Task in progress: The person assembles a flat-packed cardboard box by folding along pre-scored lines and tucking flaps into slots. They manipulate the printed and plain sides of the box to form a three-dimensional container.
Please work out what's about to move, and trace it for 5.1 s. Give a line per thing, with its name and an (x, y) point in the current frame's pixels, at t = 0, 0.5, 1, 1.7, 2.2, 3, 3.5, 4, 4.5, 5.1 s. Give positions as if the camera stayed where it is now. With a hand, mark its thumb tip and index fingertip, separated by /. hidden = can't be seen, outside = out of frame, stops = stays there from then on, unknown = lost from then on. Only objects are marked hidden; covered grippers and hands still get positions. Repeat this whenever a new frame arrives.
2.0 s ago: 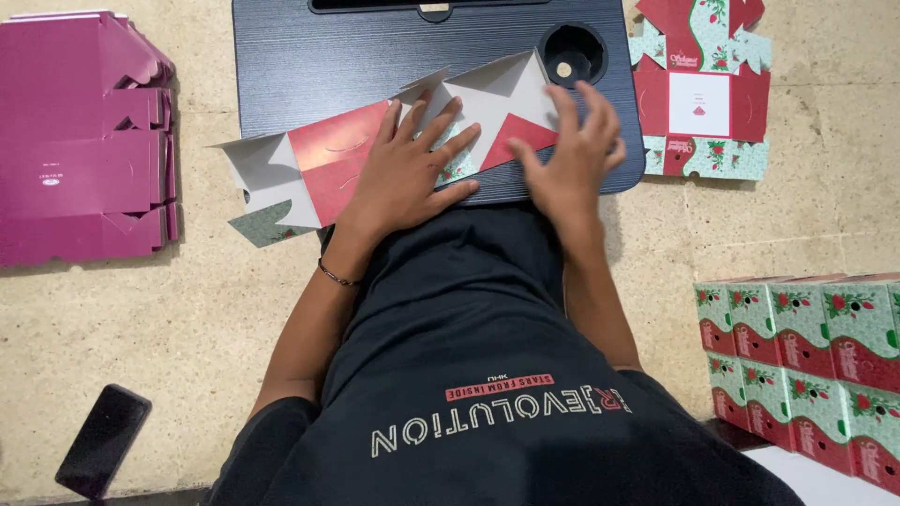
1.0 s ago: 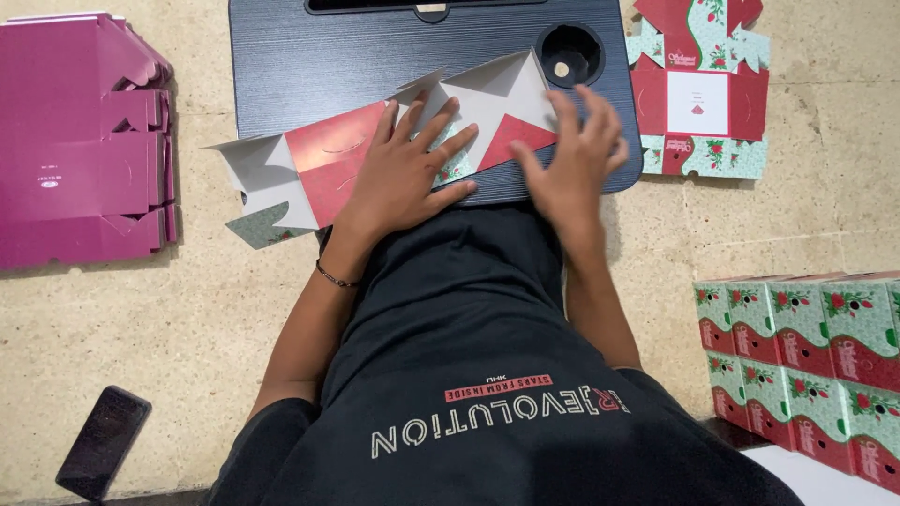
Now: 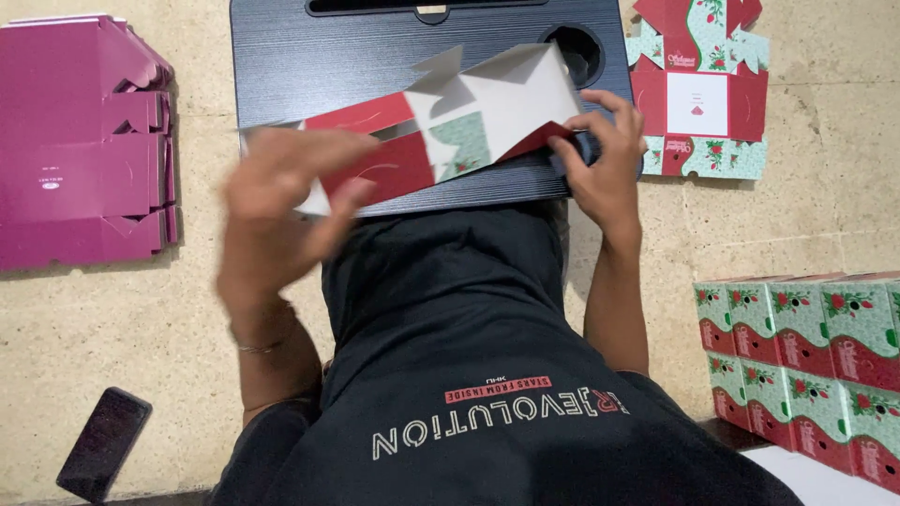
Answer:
red and green floral cardboard box: (415, 135) (457, 86) (456, 114) (464, 121) (463, 113) (460, 83) (450, 100) (469, 97) (470, 103) (455, 79)
left hand: (373, 179)/(371, 147) (326, 116)/(319, 87) (375, 130)/(366, 137) (402, 138)/(400, 145) (412, 155)/(419, 149) (421, 159)/(419, 146) (428, 172)/(417, 150) (389, 140)/(421, 104) (419, 187)/(413, 120) (402, 130)/(431, 130)
right hand: (553, 137)/(565, 129) (563, 113)/(573, 91) (454, 145)/(451, 138) (440, 153)/(438, 154) (520, 157)/(520, 138) (466, 122)/(450, 134) (544, 148)/(531, 180) (441, 187)/(450, 166) (555, 144)/(517, 160) (420, 113)/(380, 44)

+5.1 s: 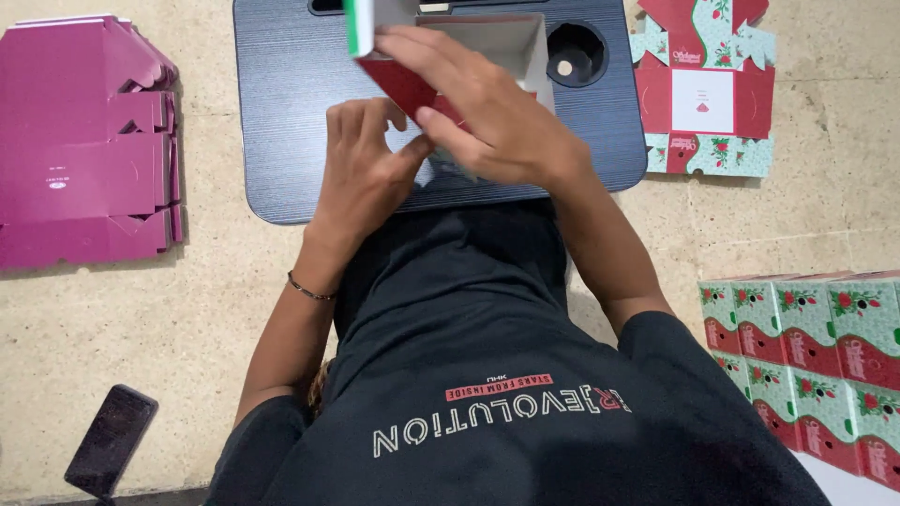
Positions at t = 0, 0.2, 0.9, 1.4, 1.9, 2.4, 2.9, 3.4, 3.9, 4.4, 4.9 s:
red and green floral cardboard box: (457, 77) (443, 63) (445, 78) (445, 90) (458, 92) (444, 86) (437, 79) (415, 89) (414, 87) (415, 103) (415, 98)
left hand: (404, 128)/(433, 128) (435, 139)/(435, 134) (440, 138)/(434, 140) (419, 130)/(415, 131) (459, 149)/(458, 141) (442, 137)/(439, 135) (444, 138)/(442, 135) (332, 100)/(336, 97) (329, 57)/(325, 79) (340, 104)/(332, 121) (370, 145)/(344, 124)
right hand: (422, 112)/(381, 43) (398, 95)/(366, 75) (481, 81)/(463, 80) (474, 133)/(470, 133) (465, 137)/(462, 139) (505, 124)/(514, 120) (471, 131)/(467, 119) (494, 115)/(503, 118) unknown

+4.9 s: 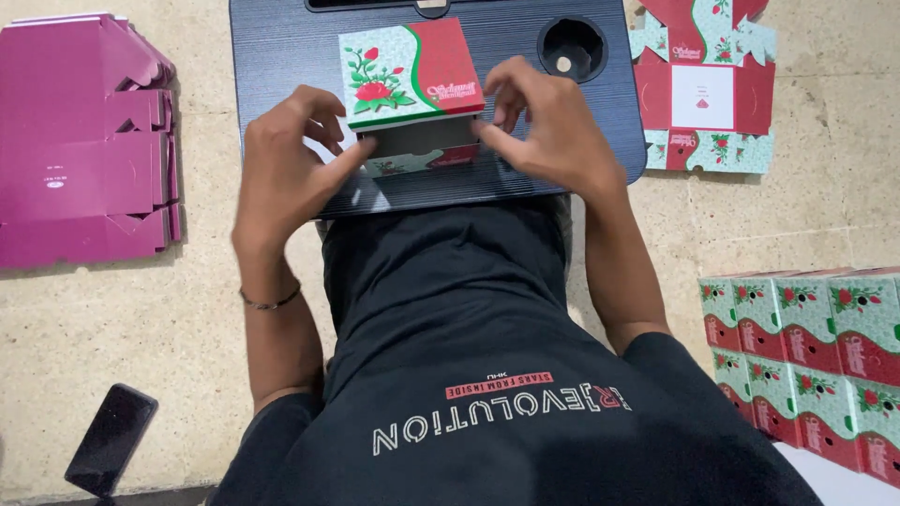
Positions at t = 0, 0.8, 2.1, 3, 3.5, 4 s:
red and green floral cardboard box: (415, 96) (429, 87) (446, 95) (477, 133) (470, 157) (456, 162)
left hand: (369, 143)/(343, 121) (367, 120)/(368, 99) (397, 127)/(370, 66) (442, 203)/(425, 98) (417, 195)/(430, 111) (391, 173)/(435, 111)
right hand: (475, 125)/(488, 101) (492, 113)/(500, 102) (501, 121)/(515, 112) (540, 192)/(555, 76) (517, 246)/(526, 119) (510, 209)/(552, 97)

